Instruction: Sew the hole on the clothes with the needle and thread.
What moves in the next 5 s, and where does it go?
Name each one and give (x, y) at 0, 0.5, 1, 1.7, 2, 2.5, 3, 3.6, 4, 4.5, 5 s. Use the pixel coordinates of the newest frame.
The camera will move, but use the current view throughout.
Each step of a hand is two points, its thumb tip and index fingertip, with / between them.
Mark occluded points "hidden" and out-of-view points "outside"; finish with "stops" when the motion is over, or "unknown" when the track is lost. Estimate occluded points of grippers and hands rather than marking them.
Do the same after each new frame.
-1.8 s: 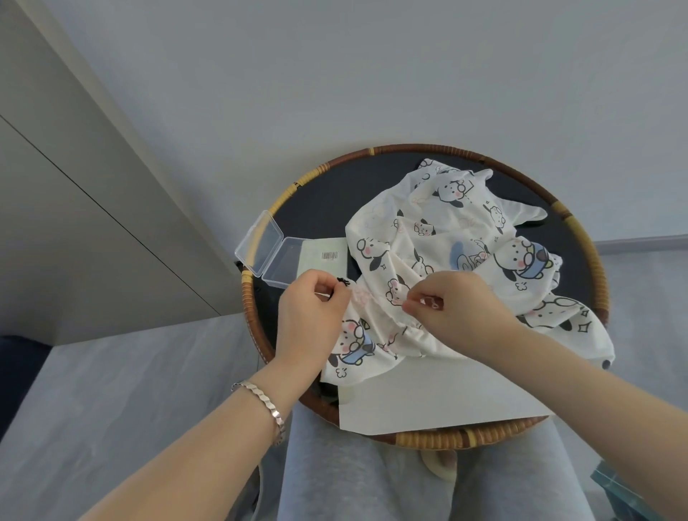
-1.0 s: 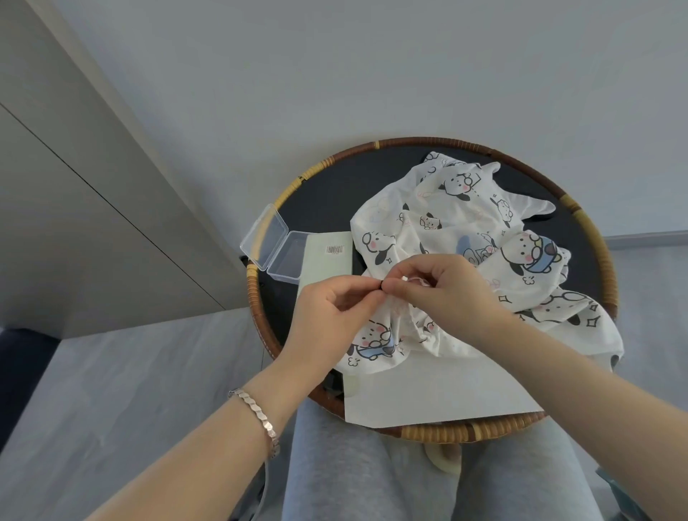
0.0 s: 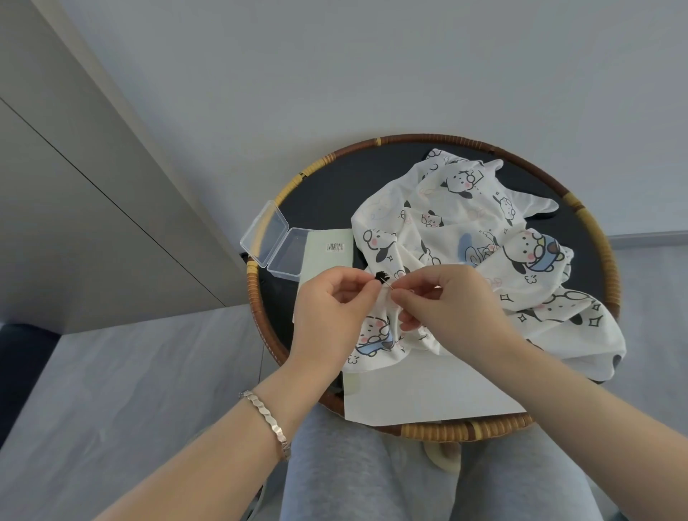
white sewing thread: (389, 290) (388, 314) (388, 303) (417, 319) (416, 314) (415, 283) (415, 279) (421, 284) (380, 297) (404, 290) (403, 294)
left hand: (379, 281)/(379, 277) (379, 286)/(386, 290) (382, 287)/(387, 283) (392, 294)/(404, 291) (398, 299)/(409, 298) (392, 286)/(403, 286) (377, 287)/(387, 287) (375, 288)/(387, 289) (379, 288)/(387, 286) (380, 292)/(392, 289) (383, 292)/(391, 286)
right hand: (392, 289)/(386, 291) (390, 293)/(386, 299) (383, 303)/(381, 291) (387, 293)/(395, 280) (394, 284)/(387, 294) (421, 230)/(413, 229) (436, 258)/(431, 260) (475, 271)/(478, 284) (381, 283)/(377, 288) (410, 273)/(415, 289) (417, 283)/(394, 291)

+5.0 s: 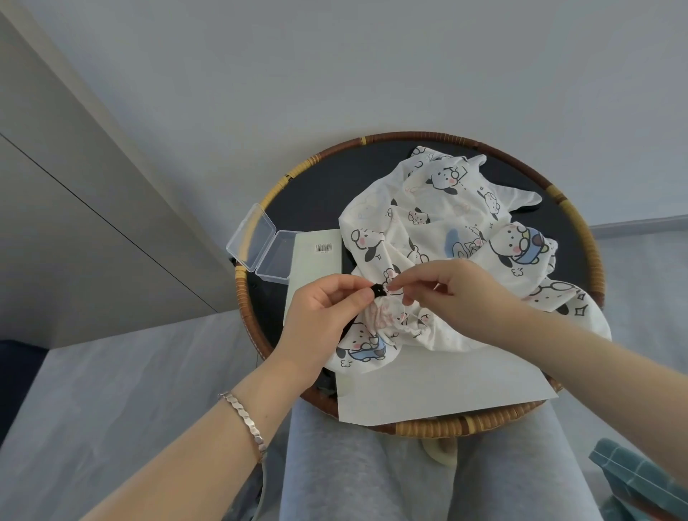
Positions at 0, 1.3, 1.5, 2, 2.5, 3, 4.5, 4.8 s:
white sewing thread: (391, 293) (389, 299) (392, 297) (390, 298) (388, 294) (396, 286) (376, 266) (366, 259)
left hand: (371, 292)/(379, 285) (375, 290)/(380, 287) (370, 288)/(379, 283) (371, 289)/(383, 284) (380, 290)/(394, 290) (384, 283)/(394, 279) (325, 265)/(327, 263) (356, 259)/(360, 256)
right hand: (405, 282)/(382, 290) (388, 293)/(382, 295) (397, 298)/(389, 299) (396, 294)/(390, 296) (387, 297)/(384, 300) (390, 282)/(385, 281) (465, 247)/(457, 251) (359, 270)/(366, 260)

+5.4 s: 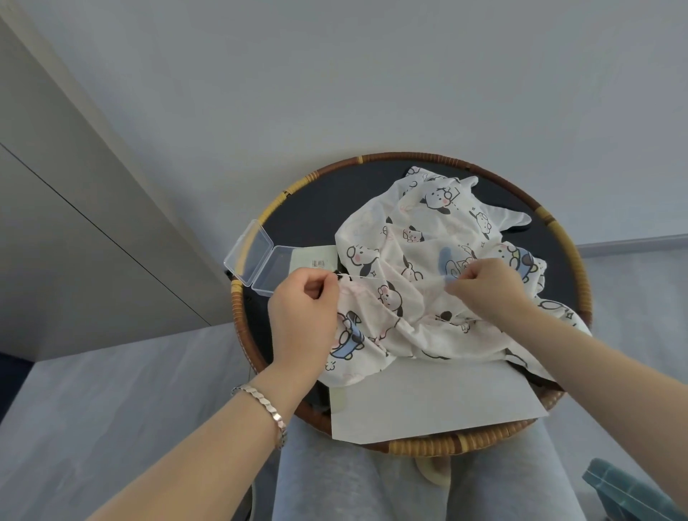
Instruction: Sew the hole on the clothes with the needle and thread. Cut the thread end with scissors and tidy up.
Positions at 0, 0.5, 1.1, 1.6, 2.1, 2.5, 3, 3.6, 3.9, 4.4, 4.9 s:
white sewing thread: (376, 278) (361, 283) (371, 304) hidden hidden hidden hidden hidden hidden hidden hidden
black-handled scissors: hidden hidden hidden hidden hidden hidden (380, 278) (363, 290) (418, 278) (425, 270) (429, 289)
pale green scissors package: (313, 264) (313, 264) (313, 264) (313, 264) (303, 288) (324, 233) (342, 216) (324, 201) (300, 222) (318, 252) (318, 252)
left hand: (331, 271)/(335, 268) (349, 276)/(352, 271) (343, 283)/(351, 277) (305, 281)/(311, 274) (279, 273)/(290, 268) (297, 242)/(290, 228) (356, 225)/(358, 226) (325, 206)/(332, 217) (291, 204)/(289, 213) (377, 282)/(370, 285) (376, 312)/(371, 309)
right hand: (452, 285)/(461, 294) (362, 281)/(365, 280) (393, 309)/(396, 319) (428, 272)/(430, 260) (314, 300)/(340, 278) (339, 242)/(344, 254) (397, 201)/(395, 229) (363, 302)/(393, 300) (412, 282)/(428, 296) (422, 279)/(426, 295) (422, 297)/(423, 310)

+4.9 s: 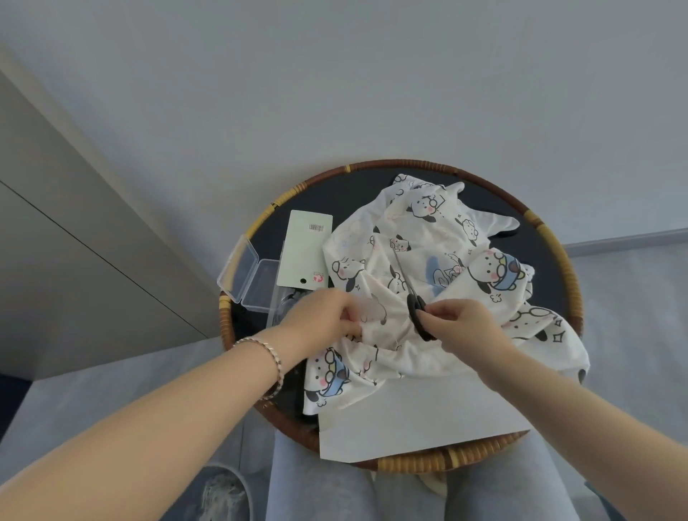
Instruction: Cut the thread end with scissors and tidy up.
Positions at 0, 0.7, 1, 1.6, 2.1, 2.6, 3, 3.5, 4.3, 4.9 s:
white sewing thread: hidden (355, 336) (350, 347) (351, 317) (350, 320) (352, 300) (334, 258) (280, 281) (283, 224) (264, 276)
black-handled scissors: (414, 301) (413, 266) (421, 265) (425, 344) (403, 342) (447, 306) (453, 274) stops
left hand: (364, 324)/(359, 322) (380, 312)/(380, 312) (367, 327)/(379, 318) (349, 321)/(366, 287) (355, 332)/(376, 286) (346, 309)/(344, 269) (310, 241)/(320, 253) (237, 241)/(238, 260) (282, 242)/(292, 248) (236, 239)/(244, 235)
right hand: (407, 309)/(410, 322) (364, 286)/(366, 290) (379, 295)/(392, 290) (409, 352)/(446, 380) (381, 353)/(429, 368) (431, 306)/(471, 328) (420, 288)/(423, 267) (370, 273)/(400, 290) (265, 183)/(267, 204) (351, 260)/(342, 267)

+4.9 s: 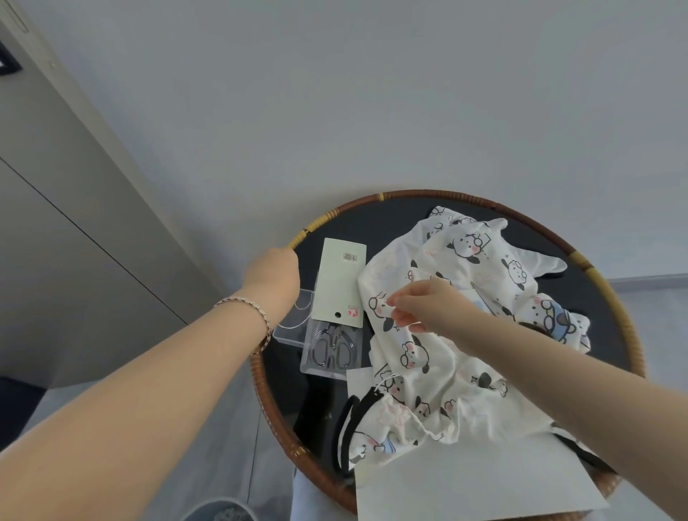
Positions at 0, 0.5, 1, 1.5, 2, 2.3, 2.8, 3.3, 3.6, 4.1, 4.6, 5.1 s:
white sewing thread: (300, 310) (302, 313) (294, 285) (288, 309) (284, 310) (275, 321) (280, 324) (285, 328) stops
small clear plastic box: (292, 321) (292, 321) (292, 321) (276, 310) (272, 309) (273, 310) (289, 306) (284, 316) stops
left hand: (275, 272)/(281, 266) (290, 264)/(296, 263) (288, 313)/(296, 310) (268, 300)/(263, 286) (254, 294)/(259, 303) (254, 295)/(259, 296) (307, 331)/(299, 293) (346, 305)/(342, 323) (392, 382)/(363, 418) (423, 435)/(421, 429) (426, 384)/(433, 394) (449, 402)/(453, 408)
right hand: (396, 301)/(386, 308) (394, 311)/(384, 317) (391, 321)/(383, 329) (336, 294)/(321, 292) (293, 286)/(286, 302) (291, 313)/(278, 318) (399, 312)/(384, 320) (413, 371)/(417, 390) (396, 393)/(387, 413) (422, 400)/(410, 410) (430, 391)/(420, 393) (441, 388)/(433, 388)

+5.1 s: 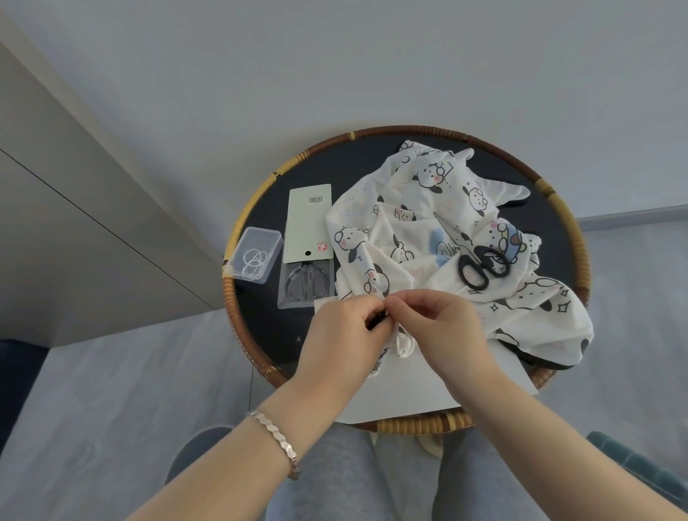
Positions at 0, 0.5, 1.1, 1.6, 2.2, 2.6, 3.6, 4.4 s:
left hand: (394, 310)/(399, 316) (392, 299)/(400, 296) (381, 292)/(392, 287) (365, 282)/(374, 289) (391, 299)/(402, 293) (391, 310)/(394, 314) (397, 315)/(402, 322) (376, 299)/(384, 307)
right hand: (387, 298)/(379, 298) (392, 297)/(384, 304) (381, 301)/(375, 308) (394, 290)/(390, 294) (383, 302)/(377, 306) (387, 305)/(394, 294) (394, 322)/(395, 314) (393, 313)/(389, 314)

